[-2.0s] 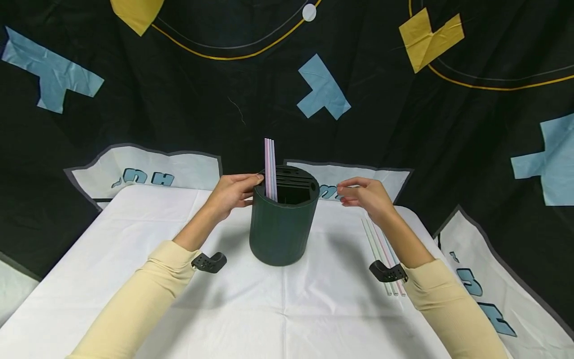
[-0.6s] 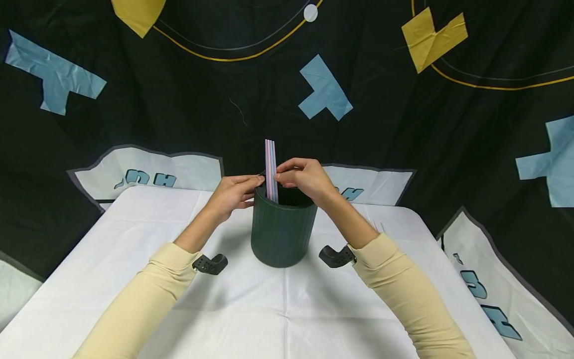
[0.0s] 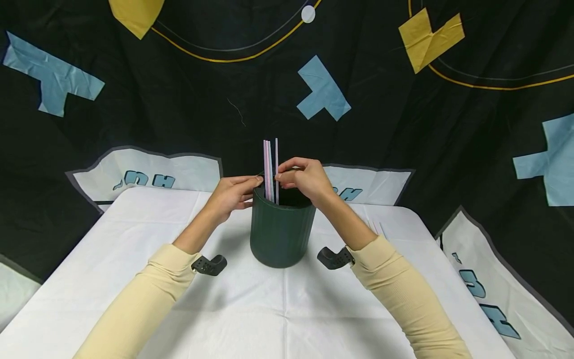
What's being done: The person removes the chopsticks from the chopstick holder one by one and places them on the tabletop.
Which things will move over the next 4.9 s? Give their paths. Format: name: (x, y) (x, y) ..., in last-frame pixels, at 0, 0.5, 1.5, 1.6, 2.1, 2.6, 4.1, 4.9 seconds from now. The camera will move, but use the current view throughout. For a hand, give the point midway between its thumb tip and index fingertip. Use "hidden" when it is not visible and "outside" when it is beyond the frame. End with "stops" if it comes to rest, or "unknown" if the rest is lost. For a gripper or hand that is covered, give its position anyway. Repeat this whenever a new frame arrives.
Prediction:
purple straw-like chopstick: (277, 172) (289, 162) (349, 164) (354, 173) (370, 216) (375, 249) (371, 259) (371, 259)
right hand: (279, 173) (293, 152) (363, 141) (366, 150) (376, 194) (373, 222) (368, 237) (366, 204)

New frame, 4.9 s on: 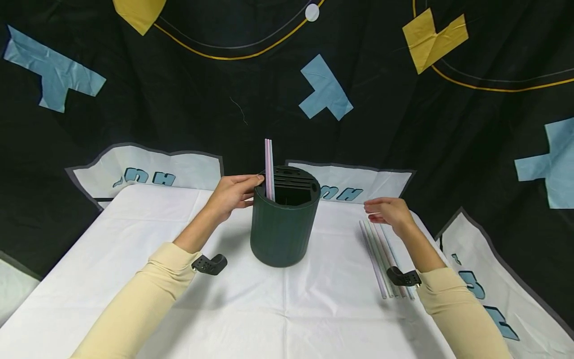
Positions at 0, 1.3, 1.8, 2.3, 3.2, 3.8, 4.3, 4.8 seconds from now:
light blue straw-like chopstick: (273, 171) (273, 171) (272, 171) (280, 166) (327, 152) (354, 173) (363, 207) (364, 237)
right hand: (368, 205) (278, 170) (272, 175) (282, 162) (341, 130) (370, 150) (376, 187) (368, 216)

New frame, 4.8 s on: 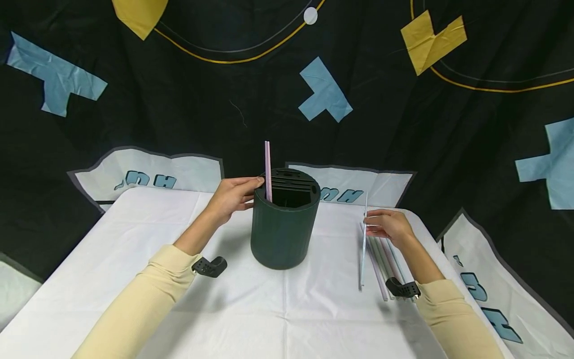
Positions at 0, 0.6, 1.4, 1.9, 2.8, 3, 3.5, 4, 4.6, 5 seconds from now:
light blue straw-like chopstick: (364, 238) (367, 259) stops
pink straw-like chopstick: (270, 172) (270, 172) (270, 172) (270, 172) (270, 172) (270, 172) (270, 172) (269, 172) (274, 167) (290, 161)
right hand: (368, 217) (364, 234) (364, 238) (367, 230) (321, 168) (304, 165) (272, 172) (269, 178) (275, 169) (292, 153)

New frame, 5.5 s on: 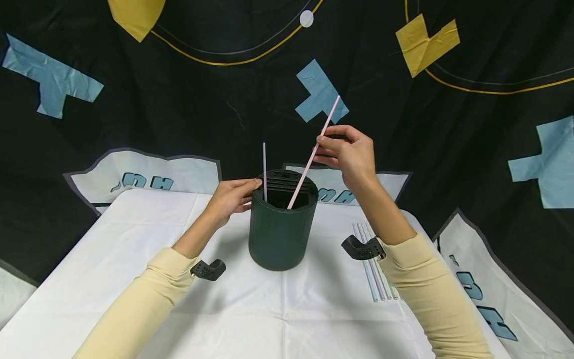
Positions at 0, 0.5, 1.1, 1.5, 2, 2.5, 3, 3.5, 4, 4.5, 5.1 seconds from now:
pink straw-like chopstick: (314, 153) (343, 163) (359, 210) (363, 235) (360, 254) (358, 261) stops
right hand: (323, 134) (352, 141) (364, 187) (364, 214) (358, 233) (356, 237) (355, 240) (354, 219) (327, 180) (289, 174) (269, 177)

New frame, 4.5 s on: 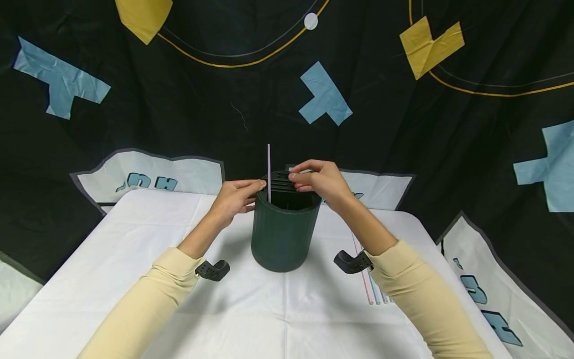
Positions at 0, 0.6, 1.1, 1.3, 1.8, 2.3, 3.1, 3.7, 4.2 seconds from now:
purple straw-like chopstick: (269, 174) (269, 174) (268, 173) (270, 173) (284, 168) (306, 158) (353, 179) (362, 225) (357, 252)
right hand: (292, 175) (272, 178) (268, 181) (269, 180) (285, 166) (314, 144) (362, 155) (364, 203) (356, 230)

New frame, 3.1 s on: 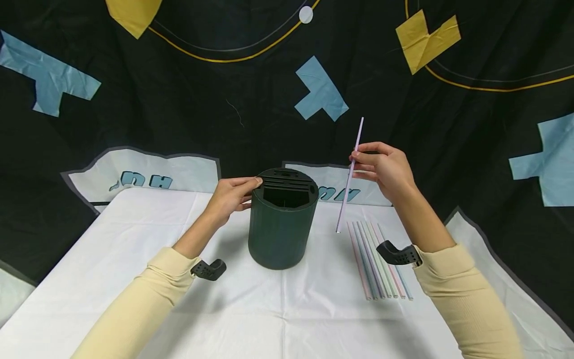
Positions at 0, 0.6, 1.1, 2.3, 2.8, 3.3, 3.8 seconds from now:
purple straw-like chopstick: (350, 176) (359, 222) (354, 249) (352, 259) stops
right hand: (358, 151) (361, 199) (353, 226) (350, 237) stops

